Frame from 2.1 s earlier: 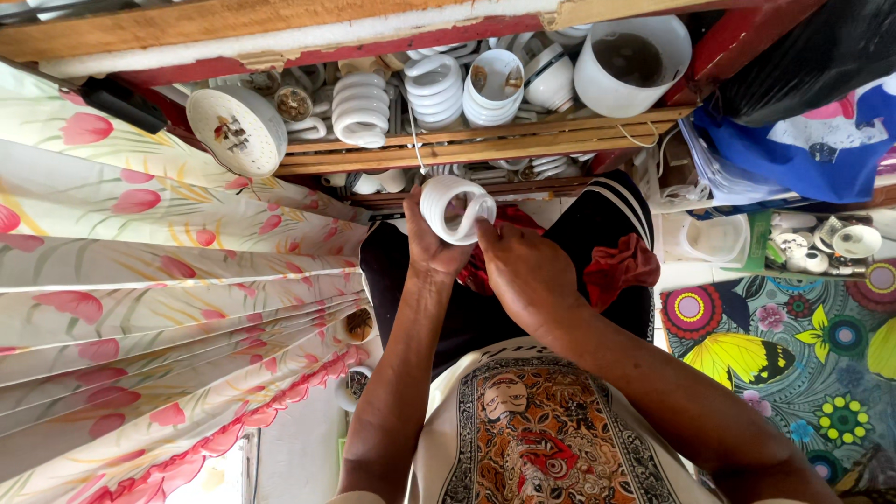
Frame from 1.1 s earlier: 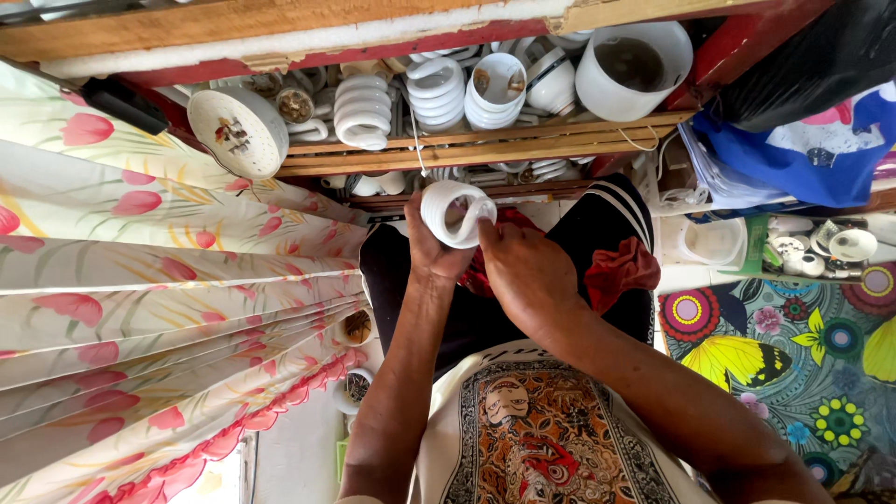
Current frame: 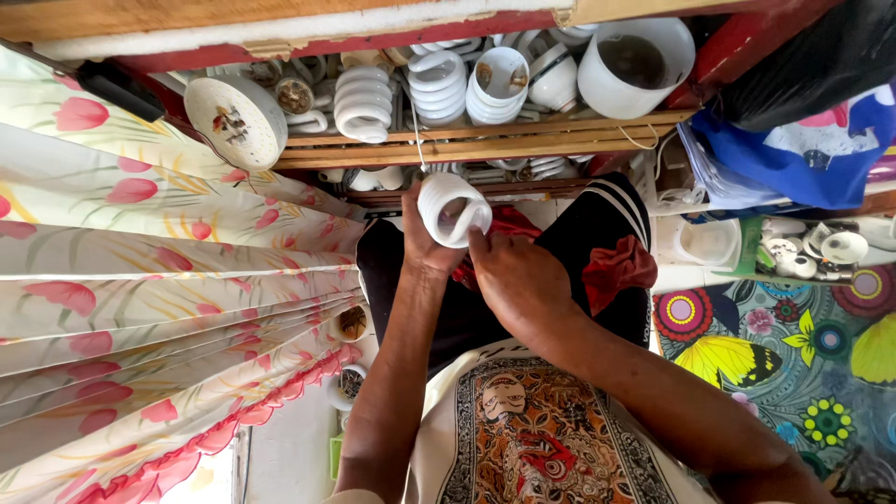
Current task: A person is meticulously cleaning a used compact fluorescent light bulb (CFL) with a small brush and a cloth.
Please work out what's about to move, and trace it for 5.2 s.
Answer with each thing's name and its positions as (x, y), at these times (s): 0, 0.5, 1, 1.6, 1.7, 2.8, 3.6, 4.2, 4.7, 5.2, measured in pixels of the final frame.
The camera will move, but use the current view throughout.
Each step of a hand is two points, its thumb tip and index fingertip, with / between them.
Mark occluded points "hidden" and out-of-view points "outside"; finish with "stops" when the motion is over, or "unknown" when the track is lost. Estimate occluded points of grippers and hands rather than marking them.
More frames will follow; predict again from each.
pink toothbrush: (473, 227) (479, 219) (484, 217) (489, 215) (470, 224) (486, 222) (482, 225) (487, 230) (486, 232) (505, 226)
right hand: (490, 251)/(483, 237) (495, 247)/(482, 226) (496, 245)/(489, 221) (501, 245)/(493, 217) (488, 251)/(479, 226) (510, 254)/(498, 232) (507, 254)/(499, 240) (503, 252)/(492, 236) (496, 247)/(494, 231) (550, 256)/(539, 246)

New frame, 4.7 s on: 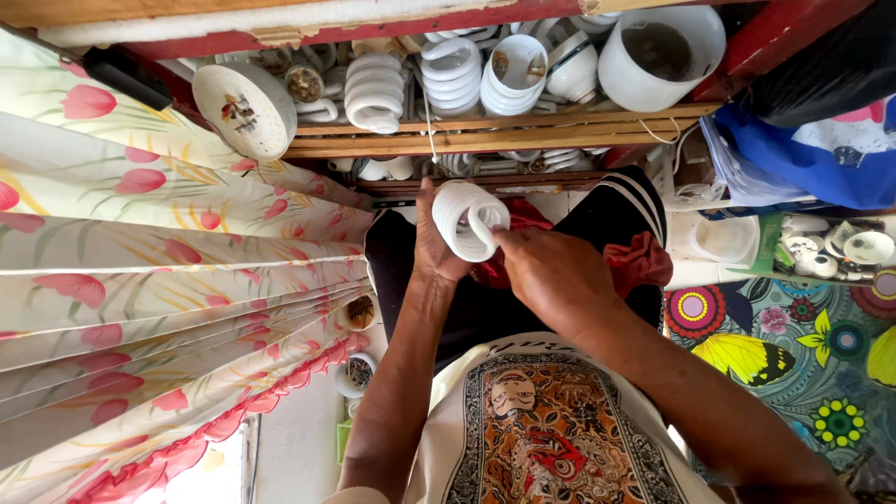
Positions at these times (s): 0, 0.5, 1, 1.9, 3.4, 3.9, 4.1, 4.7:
pink toothbrush: (497, 231) (517, 225) (507, 253) (502, 247) (508, 247) (514, 226) (518, 241) (506, 225)
left hand: (431, 179)/(455, 186) (435, 191)/(449, 190) (424, 187)/(462, 176) (436, 196)/(458, 181) (444, 202)/(463, 199) (444, 195)/(460, 192) (443, 193)/(461, 191) (438, 191)/(458, 184)
right hand: (507, 247)/(506, 230) (563, 257)/(552, 247) (547, 295)/(533, 265) (525, 276)/(516, 248) (525, 272)/(521, 264) (539, 253)/(534, 254) (539, 263)/(535, 264) (530, 249)/(519, 233)

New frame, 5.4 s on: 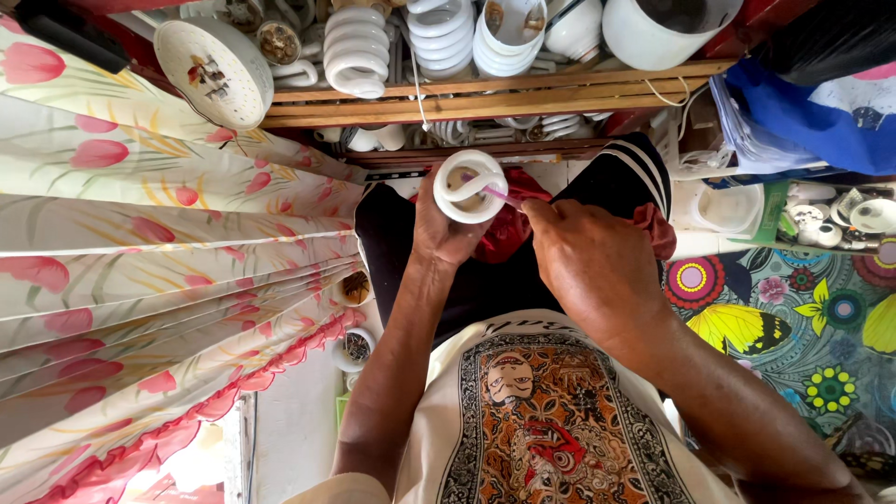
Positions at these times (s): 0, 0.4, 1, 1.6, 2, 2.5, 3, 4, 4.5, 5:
white spiral CFL bulb: (469, 188) (479, 195) (473, 203) (472, 202) (475, 203) (470, 197) (478, 188) (482, 192) (481, 188) (453, 179)
pink toothbrush: (505, 199) (499, 208) (497, 226) (495, 228) (510, 212) (502, 210) (507, 191) (518, 219) (519, 213) (541, 221)
left hand: (447, 161)/(469, 168) (447, 172)/(471, 171) (437, 173)/(455, 166) (432, 166)/(448, 161) (437, 170)/(452, 165) (429, 165)/(446, 159) (436, 155)/(450, 152) (444, 149)/(447, 142) (438, 148)/(441, 139) (403, 139)/(412, 130)
right hand: (549, 223)/(545, 229) (532, 234)/(531, 235) (524, 250)/(517, 249) (525, 258)/(519, 245) (533, 240)/(529, 228) (533, 239)/(523, 220) (543, 219)/(525, 204) (528, 231)/(520, 223) (533, 229)/(521, 218) (573, 245)/(570, 228)

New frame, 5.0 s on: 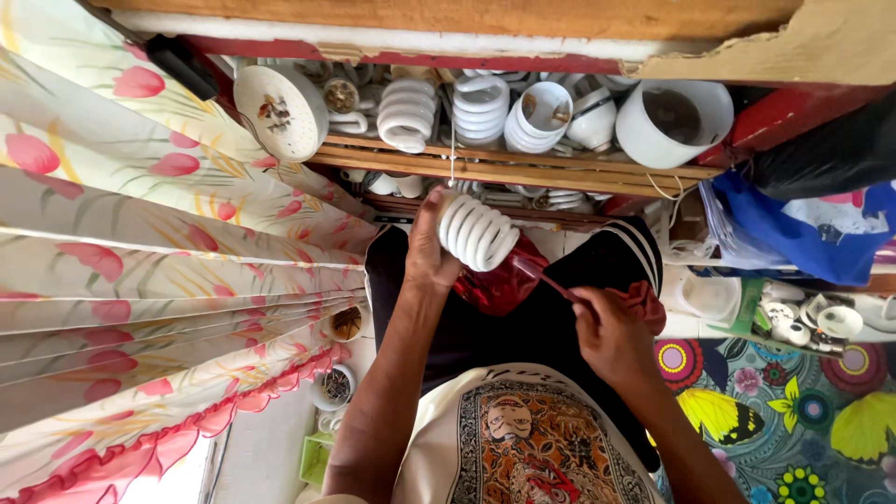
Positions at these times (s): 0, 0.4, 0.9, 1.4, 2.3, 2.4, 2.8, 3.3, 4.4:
white spiral CFL bulb: (476, 232) (499, 261) (499, 272) (581, 220) (618, 196) (619, 199) (618, 207) (613, 212) (585, 254)
pink toothbrush: (549, 281) (536, 246) (555, 242) (645, 209) (704, 133) (708, 140) (701, 140) (700, 136) (708, 141)
small red cloth: (641, 304) (641, 304) (641, 304) (641, 304) (641, 304) (641, 304) (641, 304) (641, 304) (610, 319)
left hand: (439, 192)/(446, 186) (475, 218)/(478, 193) (477, 223)/(514, 188) (569, 161)/(573, 151) (623, 135)/(619, 150) (623, 139)/(618, 152) (621, 149)/(618, 158) (612, 155)/(612, 165) (586, 210)/(589, 220)
right hand: (576, 308)/(574, 292) (556, 260)/(558, 258) (577, 253)/(581, 252) (643, 240)/(652, 204) (722, 138)/(715, 116) (728, 148)/(731, 124) (725, 144)/(726, 122) (723, 165)/(720, 145) (620, 282)/(621, 273)

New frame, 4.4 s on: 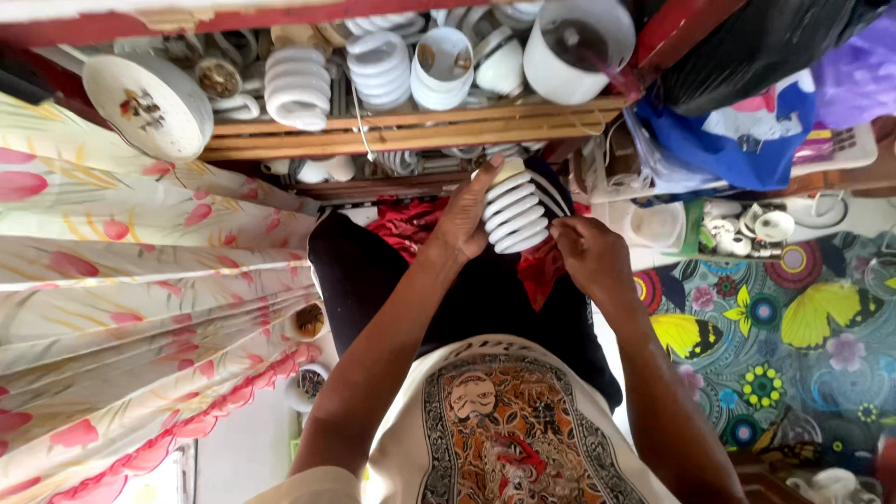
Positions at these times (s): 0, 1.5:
white spiral CFL bulb: (512, 207) (361, 159)
small red cloth: (542, 269) (367, 222)
left hand: (503, 161)/(511, 172) (377, 147)/(355, 138)
right hand: (554, 229)/(554, 219) (401, 212)/(394, 163)

